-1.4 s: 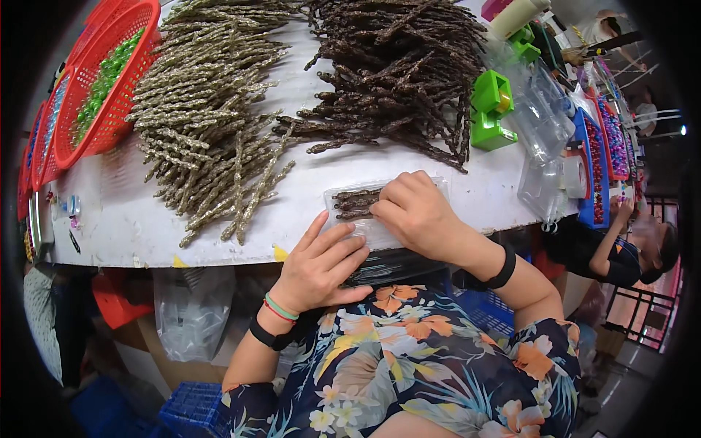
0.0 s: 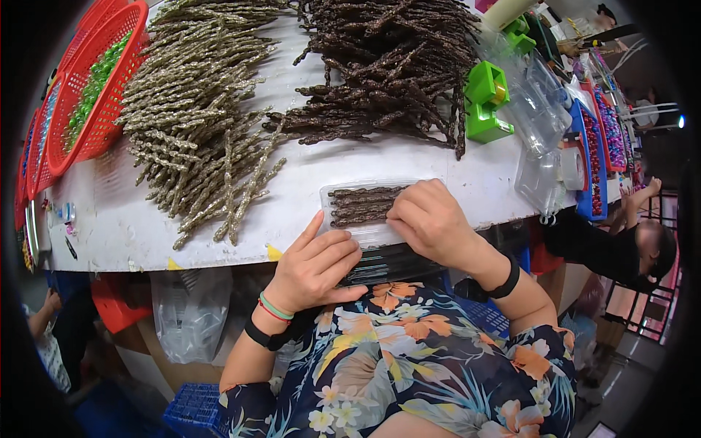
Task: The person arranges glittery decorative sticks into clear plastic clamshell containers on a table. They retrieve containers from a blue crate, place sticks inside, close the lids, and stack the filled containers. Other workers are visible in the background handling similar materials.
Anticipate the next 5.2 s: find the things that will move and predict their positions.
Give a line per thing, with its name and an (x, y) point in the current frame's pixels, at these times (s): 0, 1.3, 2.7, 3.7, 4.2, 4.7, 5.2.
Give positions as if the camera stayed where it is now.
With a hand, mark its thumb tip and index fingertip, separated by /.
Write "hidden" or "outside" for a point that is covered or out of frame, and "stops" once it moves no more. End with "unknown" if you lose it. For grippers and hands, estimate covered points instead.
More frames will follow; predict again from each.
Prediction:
bunch of dark brown glitter sticks: (375, 205) (376, 205) (291, 226) stops
gold glitter stick: (252, 181) (252, 181) (252, 181) (252, 181) (252, 181) (309, 162) (335, 229)
left hand: (364, 283)/(356, 254) (363, 282)/(353, 257) (365, 279)/(353, 255) (366, 276)/(356, 254) (348, 292)/(332, 273) (342, 289)/(302, 235) (341, 283)/(288, 231)
right hand: (394, 222)/(398, 218) (410, 228)/(411, 222) (428, 184)/(437, 170) (363, 192)/(362, 185) (303, 196)/(290, 188) (316, 184)/(307, 168) (355, 227)/(348, 219)

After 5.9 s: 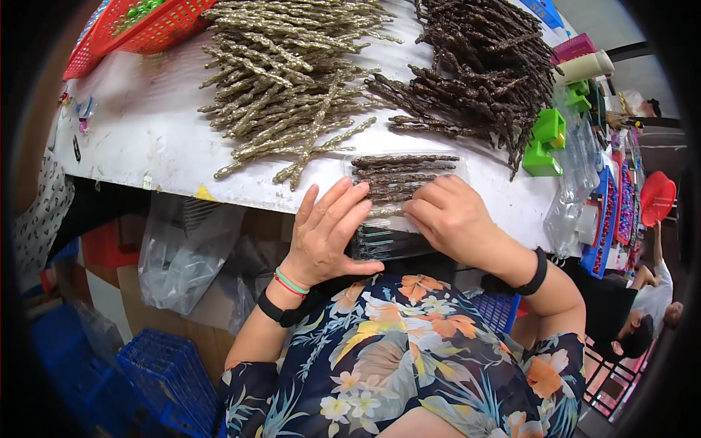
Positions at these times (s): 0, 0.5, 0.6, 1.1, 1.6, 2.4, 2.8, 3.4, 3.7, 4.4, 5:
gold glitter stick: (314, 132) (313, 133) (316, 134) (365, 180) (412, 226) (407, 218) (408, 211) (401, 212) (403, 211) (395, 222) (395, 222)
gold glitter stick: hidden hidden hidden hidden (420, 232) (420, 225) (462, 224) (410, 225) (408, 223) (396, 231) (396, 231)
gold glitter stick: (326, 147) (310, 155) (316, 147) (398, 129) (411, 129) stops
gold glitter stick: (260, 153) (260, 153) (260, 153) (260, 153) (260, 153) (260, 153) (260, 153) (260, 153) (260, 153) (260, 153) (377, 180)
left hand: (386, 264)/(365, 204) (380, 262)/(364, 217) (381, 264)/(363, 219) (382, 266)/(362, 219) (382, 266)/(357, 211) (381, 262)/(361, 214) (379, 265)/(363, 217) (377, 261)/(367, 221) (378, 259)/(367, 221) (370, 264)/(360, 225) (369, 265)/(340, 216)
right hand: (415, 215)/(416, 211) (335, 148)/(338, 133) (339, 143)/(344, 133) (451, 150)/(458, 143) (472, 221)/(472, 217) (457, 218)/(459, 212) (482, 218)/(484, 205) (438, 219)/(442, 212) (456, 208)/(459, 201) (419, 182)/(420, 175) (456, 176)/(460, 170)

